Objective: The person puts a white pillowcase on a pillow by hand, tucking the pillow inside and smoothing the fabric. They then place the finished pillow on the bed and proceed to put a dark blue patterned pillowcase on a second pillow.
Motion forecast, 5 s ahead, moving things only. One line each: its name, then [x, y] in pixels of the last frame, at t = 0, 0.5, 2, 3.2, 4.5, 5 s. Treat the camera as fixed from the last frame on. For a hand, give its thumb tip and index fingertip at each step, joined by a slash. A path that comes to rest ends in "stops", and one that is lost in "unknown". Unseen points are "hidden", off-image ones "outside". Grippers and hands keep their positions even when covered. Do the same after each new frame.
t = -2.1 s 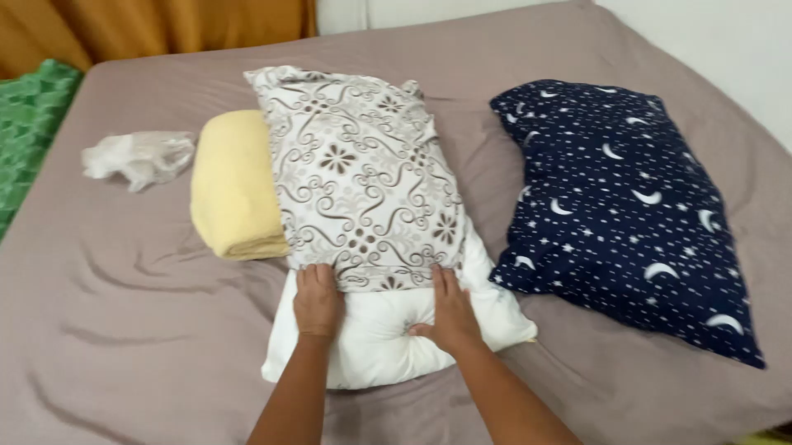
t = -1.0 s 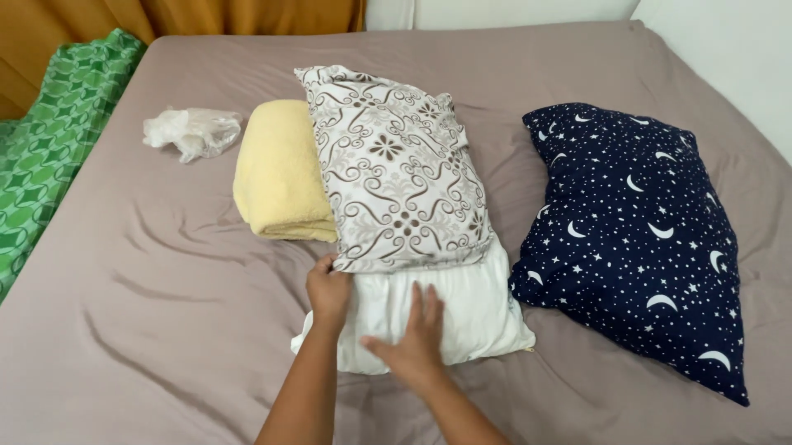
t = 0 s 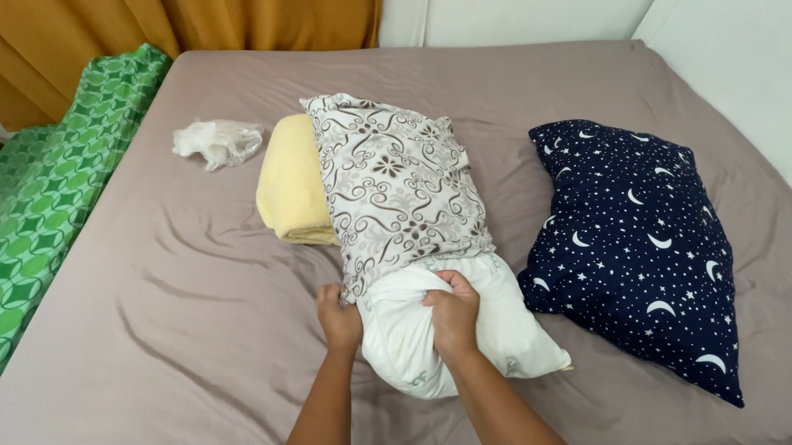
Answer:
white pillowcase with brown swirl pattern: [398, 192] [397, 187] [403, 185] [384, 202] [410, 206] [420, 205]
white pillow: [445, 315] [451, 307] [435, 314] [409, 336] [431, 338] [423, 336]
left hand: [350, 299]/[346, 291] [352, 278]/[346, 280] [409, 332]/[397, 254] [417, 330]/[389, 261] [363, 283]/[351, 272] [475, 356]/[478, 329]
right hand: [426, 298]/[429, 280] [453, 279]/[458, 257] [415, 270]/[423, 256] [444, 262]/[441, 246] [488, 274]/[481, 273] [492, 248]/[492, 245]

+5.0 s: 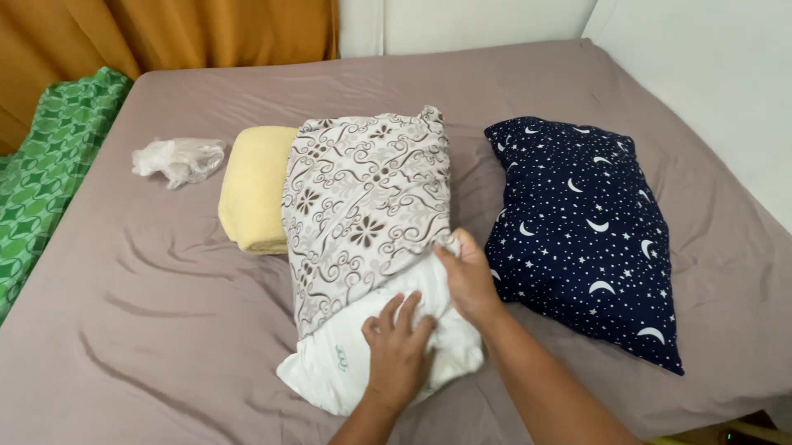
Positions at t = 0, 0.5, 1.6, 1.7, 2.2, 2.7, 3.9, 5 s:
white pillowcase with brown swirl pattern: [368, 204] [387, 207] [429, 215] [426, 215] [440, 212] [436, 201] [436, 186] [415, 125]
white pillow: [377, 334] [374, 330] [415, 322] [412, 323] [436, 309] [438, 284] [452, 263] [444, 232]
left hand: [431, 349]/[431, 322] [412, 284]/[414, 275] [339, 303]/[342, 298] [328, 295]/[330, 290] [360, 255]/[365, 266] [344, 266]/[334, 273] [368, 282]/[363, 283] [417, 190]/[411, 192]
right hand: [441, 241]/[440, 239] [436, 295]/[444, 296] [499, 286]/[507, 301] [498, 292]/[506, 285] [434, 343]/[433, 296] [462, 284]/[481, 265] [478, 256]/[499, 245] [420, 255]/[483, 209]

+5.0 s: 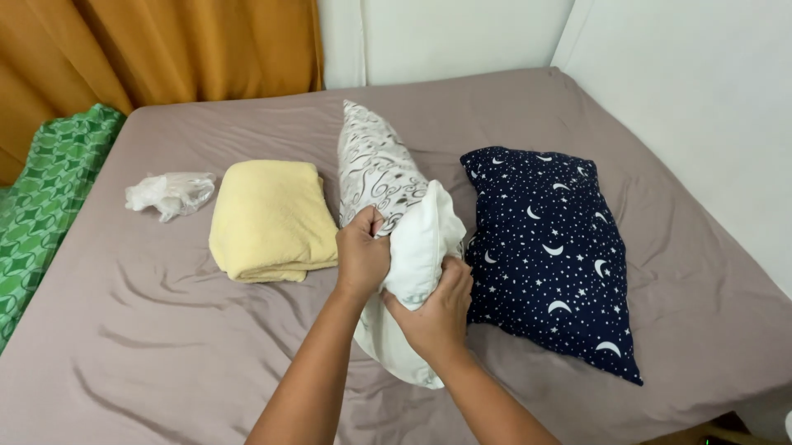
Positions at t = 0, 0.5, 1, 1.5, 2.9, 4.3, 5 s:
white pillowcase with brown swirl pattern: [377, 173] [372, 153] [391, 97] [448, 95] [483, 106] [467, 62] [436, 88]
white pillow: [408, 272] [426, 272] [402, 211] [374, 166] [419, 189] [434, 140] [415, 150]
left hand: [382, 232]/[375, 236] [402, 211]/[388, 214] [382, 114]/[377, 106] [423, 109]/[428, 104] [440, 87]/[431, 82] [409, 97]/[410, 87] [425, 100]/[422, 100]
right hand: [387, 294]/[443, 250] [418, 254]/[440, 190] [408, 156]/[428, 130] [414, 140]/[447, 125] [453, 139]/[467, 99] [522, 59]/[539, 57] [432, 130]/[482, 71]

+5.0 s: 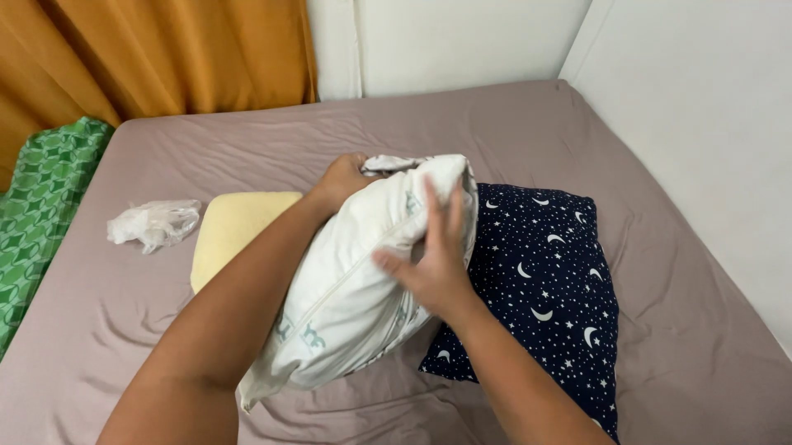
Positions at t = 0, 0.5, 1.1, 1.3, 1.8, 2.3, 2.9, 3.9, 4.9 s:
white pillowcase with brown swirl pattern: [402, 164] [406, 161] [434, 195] [435, 191] [379, 334] [375, 320] [359, 317] [357, 318] [349, 203]
white pillow: [359, 272] [351, 271] [360, 275] [362, 267] [382, 256] [376, 246] [384, 247] [393, 256] [398, 273]
left hand: [389, 179]/[388, 175] [345, 151]/[348, 138] [405, 172]/[399, 174] [348, 172]/[355, 156] [352, 212]/[339, 204] [318, 186]/[317, 188] [343, 189]/[320, 176] [313, 210]/[316, 212] [294, 170]/[304, 179]
right hand: [378, 250]/[440, 175] [333, 301]/[377, 230] [355, 243]/[385, 228] [380, 215]/[404, 214] [414, 202]/[435, 211] [404, 210]/[419, 167] [380, 253]/[360, 227] [367, 255]/[377, 217] [330, 286]/[329, 220]

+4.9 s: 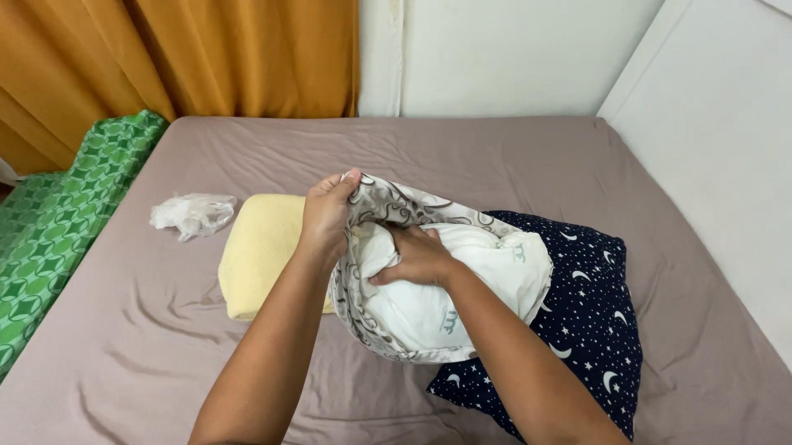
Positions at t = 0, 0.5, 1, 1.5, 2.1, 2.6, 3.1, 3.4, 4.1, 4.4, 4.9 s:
white pillowcase with brown swirl pattern: [402, 208] [400, 202] [407, 192] [410, 181] [396, 182] [396, 179] [389, 192] [385, 185] [409, 182] [409, 172] [441, 182]
white pillow: [439, 282] [437, 287] [447, 280] [467, 245] [467, 243] [465, 247] [464, 250] [461, 243] [463, 251] [456, 246] [438, 254]
left hand: [355, 170]/[363, 180] [351, 168]/[360, 178] [385, 258]/[353, 172] [374, 189]/[356, 161] [389, 218]/[380, 200] [384, 211]/[383, 195] [406, 243]/[395, 211] [410, 235]/[391, 212] [381, 194]/[384, 181] [373, 181]/[378, 172] [398, 180]/[398, 171]
right hand: [373, 286]/[377, 222] [397, 237]/[385, 212] [406, 212]/[393, 190] [393, 232]/[383, 216] [402, 225]/[401, 182] [406, 227]/[400, 182] [412, 226]/[396, 182] [404, 233]/[386, 193] [416, 257]/[428, 200] [434, 270]/[484, 193] [395, 299]/[413, 234]

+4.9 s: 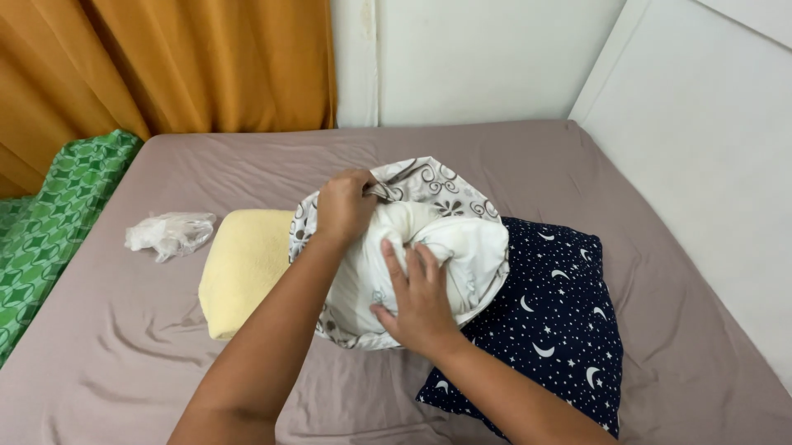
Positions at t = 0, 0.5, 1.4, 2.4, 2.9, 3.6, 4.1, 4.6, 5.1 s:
white pillowcase with brown swirl pattern: [415, 192] [392, 199] [358, 210] [376, 224] [374, 239] [391, 233] [386, 226] [382, 238] [379, 262]
white pillow: [415, 262] [417, 253] [385, 255] [384, 255] [377, 263] [387, 255] [381, 200] [382, 238] [379, 262]
left hand: [372, 192]/[372, 183] [409, 222]/[395, 226] [381, 200]/[384, 182] [402, 273]/[399, 231] [410, 283]/[401, 260] [369, 272]/[373, 263] [379, 233]/[383, 224] [353, 217]/[340, 209] [271, 227]/[292, 206]
right hand: [375, 310]/[388, 244] [362, 275]/[373, 229] [401, 256]/[428, 200] [412, 258]/[428, 242] [474, 208]/[474, 206] [432, 213]/[452, 183] [412, 191]/[422, 223] [366, 257]/[367, 246] [365, 248]/[362, 239]

